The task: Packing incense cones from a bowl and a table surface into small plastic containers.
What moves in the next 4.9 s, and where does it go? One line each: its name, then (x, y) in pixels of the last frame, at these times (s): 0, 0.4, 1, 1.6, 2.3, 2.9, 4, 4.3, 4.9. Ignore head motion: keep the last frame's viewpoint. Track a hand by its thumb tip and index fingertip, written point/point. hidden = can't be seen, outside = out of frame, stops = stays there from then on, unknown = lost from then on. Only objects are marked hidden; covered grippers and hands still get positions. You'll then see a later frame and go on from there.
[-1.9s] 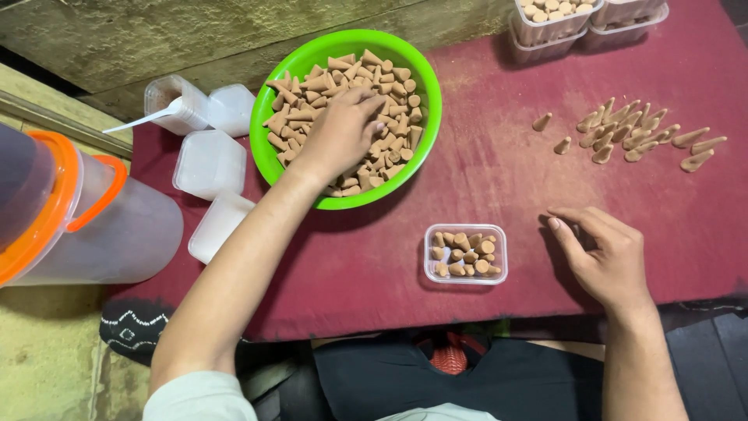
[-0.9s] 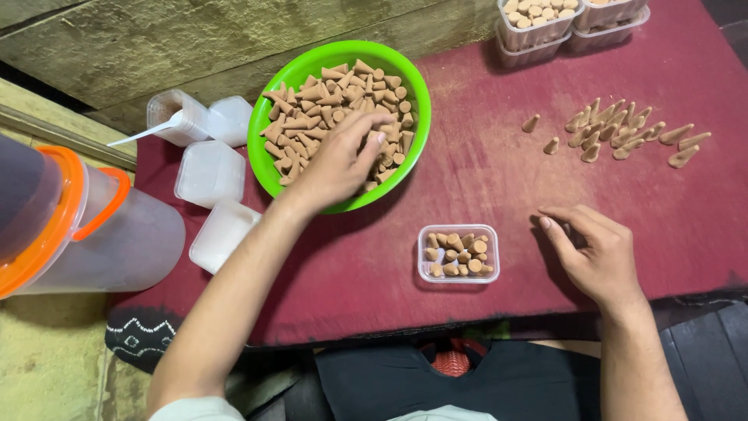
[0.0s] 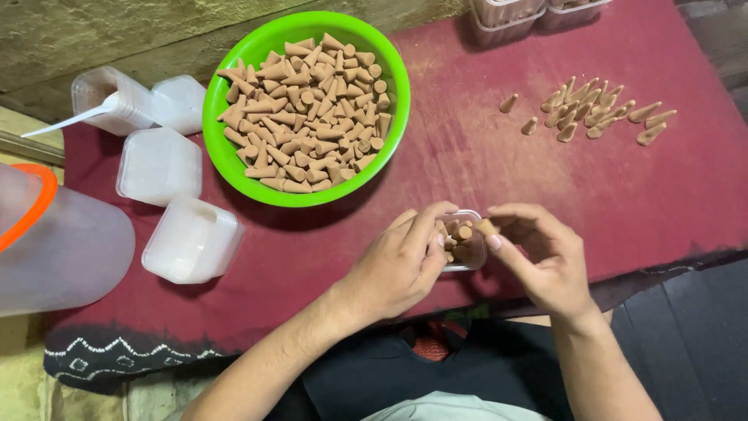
tan incense cone: (484, 228) (518, 227) (515, 240) (440, 246) hidden hidden hidden hidden hidden
tan incense cone: hidden hidden hidden hidden (406, 301) (378, 293) (409, 287) (467, 274) (464, 250)
left hand: (440, 240)/(456, 208) (432, 260)/(434, 232) (381, 240)/(406, 219) (323, 254)/(338, 242) (399, 300)/(413, 291) (378, 314)/(380, 251) (410, 297)/(393, 272) (445, 263)/(444, 237) (443, 217)/(439, 221)
right hand: (488, 237)/(490, 207) (517, 234)/(523, 213) (513, 243)/(525, 236) (445, 247)/(444, 250) (407, 323)/(413, 313) (430, 309)/(432, 295) (434, 310)/(437, 282) (481, 277)/(481, 269) (471, 257)/(477, 256)

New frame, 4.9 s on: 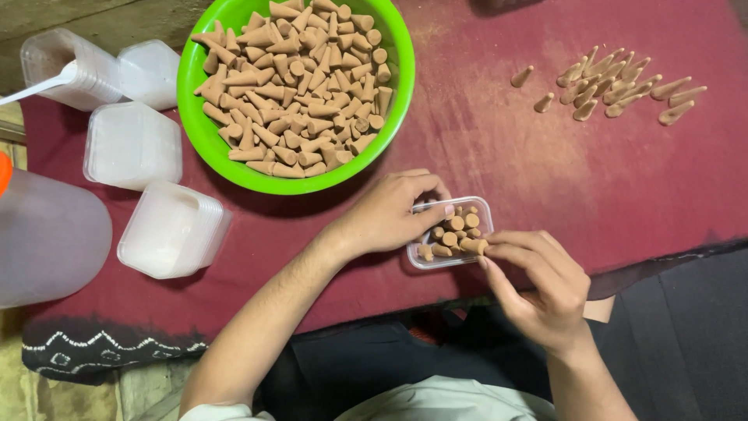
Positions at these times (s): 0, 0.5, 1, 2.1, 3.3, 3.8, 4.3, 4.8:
tan incense cone: (473, 246) (444, 226) (454, 225) hidden hidden hidden hidden hidden
tan incense cone: (543, 103) (543, 103) (543, 103) (543, 103) (536, 128) (422, 231) (425, 230) (431, 224)
left hand: (449, 206)/(445, 211) (446, 210)/(443, 211) (449, 207)/(438, 213) (318, 104)/(316, 95) (358, 206)/(371, 197) (363, 207)/(371, 196) stops
right hand: (481, 253)/(488, 253) (449, 231)/(446, 234) (468, 240)/(466, 221) (546, 202)/(538, 199) (532, 140)/(536, 122) (449, 233)/(429, 224) (442, 229)/(431, 233) (531, 183)/(533, 173)

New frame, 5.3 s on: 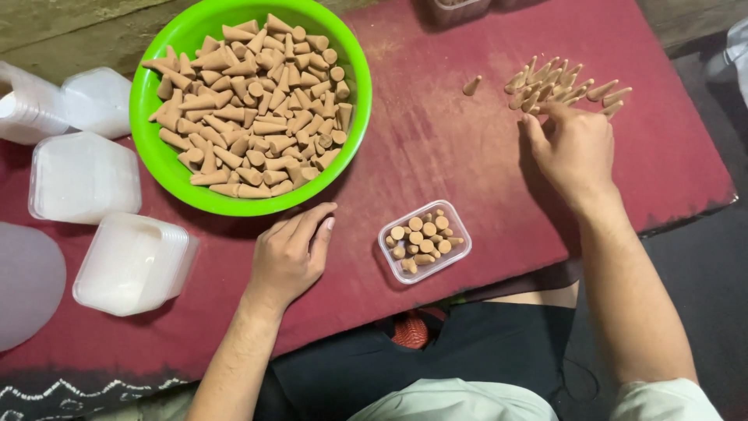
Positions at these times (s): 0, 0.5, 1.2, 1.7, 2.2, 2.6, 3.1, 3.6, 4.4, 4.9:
tan incense cone: (529, 115) (457, 242) (409, 261) (420, 262) (420, 262) (420, 262) hidden hidden hidden hidden
tan incense cone: (558, 109) (558, 109) (558, 109) (558, 109) (562, 108) (510, 199) (429, 251) (396, 256) hidden hidden
left hand: (328, 219)/(332, 206) (327, 221)/(332, 207) (332, 222)/(336, 209) (328, 220)/(333, 209) (329, 219)/(333, 206) (329, 219)/(333, 207) (328, 222)/(332, 206) (334, 222)/(337, 207) (336, 224)/(338, 209) (426, 318)/(412, 219)
right hand: (527, 118)/(537, 112) (473, 246)/(460, 227) (418, 271)/(409, 272) (552, 141)/(556, 128) (559, 108)/(562, 111) (522, 202)/(500, 180) (461, 261)/(433, 248) (400, 269)/(393, 269) (403, 285)/(405, 274) (550, 161)/(550, 164)

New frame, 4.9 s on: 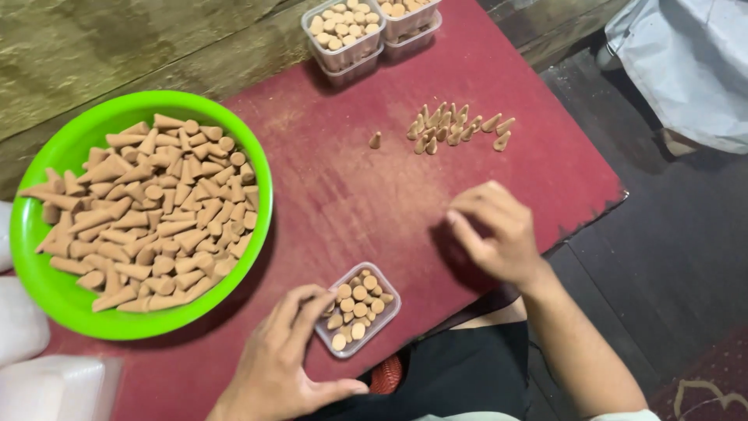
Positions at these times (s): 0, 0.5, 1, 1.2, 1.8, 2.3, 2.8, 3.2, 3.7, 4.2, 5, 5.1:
small clear plastic container of cones: (356, 310) (388, 278) (393, 268) (393, 267) (392, 276) (390, 279) (390, 279) (391, 279) (392, 276) stops
tan incense cone: (501, 141) (501, 141) (497, 139) (498, 137) (494, 144) (490, 146) (491, 144) (495, 149) (490, 143) (491, 146) stops
left hand: (367, 390)/(332, 293) (377, 308)/(366, 254) (381, 299)/(371, 252) (379, 291)/(370, 251) (375, 301)/(367, 253) (374, 304)/(366, 254) (373, 303)/(364, 253) (375, 302)/(364, 254) (379, 300)/(365, 253) (380, 296)/(364, 251) (380, 301)/(363, 250) (381, 302)/(364, 247)
right hand: (448, 212)/(450, 213) (500, 147)/(514, 110) (490, 144)/(495, 119) (494, 140)/(493, 124) (489, 149)/(495, 147) (489, 150)/(488, 142) (486, 150)/(488, 140) (489, 149)/(492, 139) (493, 148)/(493, 137) (489, 148)/(491, 142) (486, 151)/(491, 148) (486, 152)/(489, 148)

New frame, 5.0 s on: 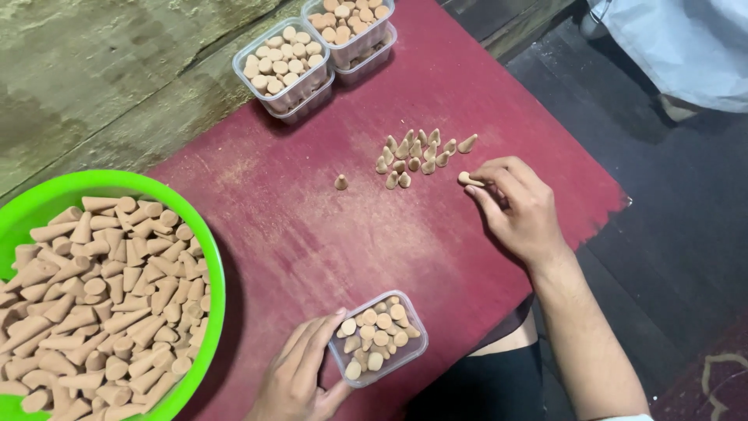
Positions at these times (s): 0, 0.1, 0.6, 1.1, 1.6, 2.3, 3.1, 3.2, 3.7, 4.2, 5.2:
small clear plastic container of cones: (378, 338) (379, 337) (378, 340) (374, 343) (369, 352) (367, 351) (366, 355) (365, 356) (365, 352) (357, 362) (368, 351)
tan incense cone: (469, 179) (466, 179) (458, 187) (447, 201) (406, 266) (405, 270) (414, 276) (414, 276) (414, 276) (414, 276) (409, 273)
tan incense cone: hidden hidden hidden hidden hidden hidden (435, 262) (440, 271) (416, 359) (317, 374) (335, 353)
left hand: (366, 369)/(339, 316) (368, 370)/(339, 314) (365, 372)/(337, 318) (362, 379)/(335, 320) (359, 383)/(332, 334) (338, 363)/(327, 317) (324, 362)/(322, 319) (319, 358)/(316, 319) (318, 351)/(313, 312) (308, 356)/(307, 321) (325, 351)/(315, 314)
right hand: (464, 184)/(469, 181) (465, 185)/(467, 180) (455, 197)/(459, 187) (445, 210)/(451, 203) (413, 275)/(408, 270) (406, 279)/(407, 270) (428, 270)/(444, 268) (433, 282)/(451, 283) (401, 366)/(412, 354) (320, 377)/(309, 387) (414, 287)/(400, 285)

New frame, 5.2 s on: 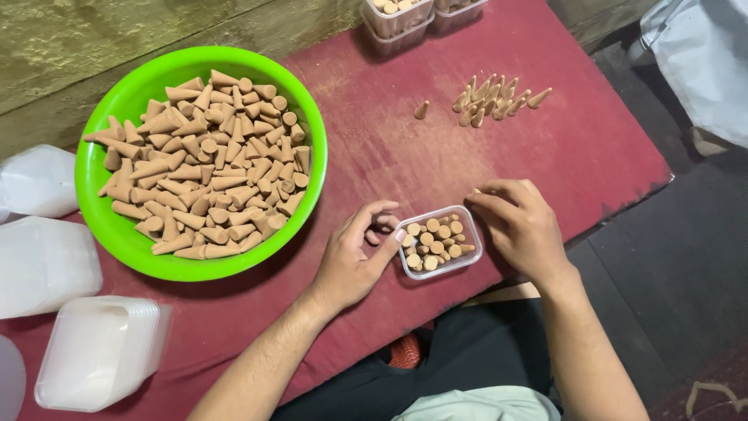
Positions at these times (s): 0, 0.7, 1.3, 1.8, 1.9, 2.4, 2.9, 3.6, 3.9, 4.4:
tan incense cone: (477, 193) (428, 242) (425, 248) (419, 250) (420, 250) (419, 250) hidden hidden hidden hidden
tan incense cone: (477, 119) (477, 119) (477, 119) (477, 119) (477, 119) (477, 119) (477, 119) (470, 163) (469, 197) (475, 191)
tan incense cone: (465, 118) (465, 118) (465, 118) (465, 118) (465, 118) (465, 118) (465, 118) (465, 160) (465, 181) (464, 223)
left hand: (402, 235)/(396, 205) (402, 235)/(396, 205) (404, 235)/(397, 207) (404, 237)/(398, 208) (403, 236)/(398, 208) (402, 236)/(398, 208) (405, 241)/(406, 222) (428, 284)/(418, 235) (429, 279)/(421, 247) (430, 274)/(423, 250)
right hand: (479, 206)/(469, 200) (431, 252)/(424, 247) (426, 260)/(425, 261) (416, 258)/(420, 258) (416, 258)/(422, 258) (418, 254)/(417, 256) (474, 135)/(477, 105) (481, 174)/(492, 168) (476, 206)/(485, 204) (465, 236)/(461, 220)

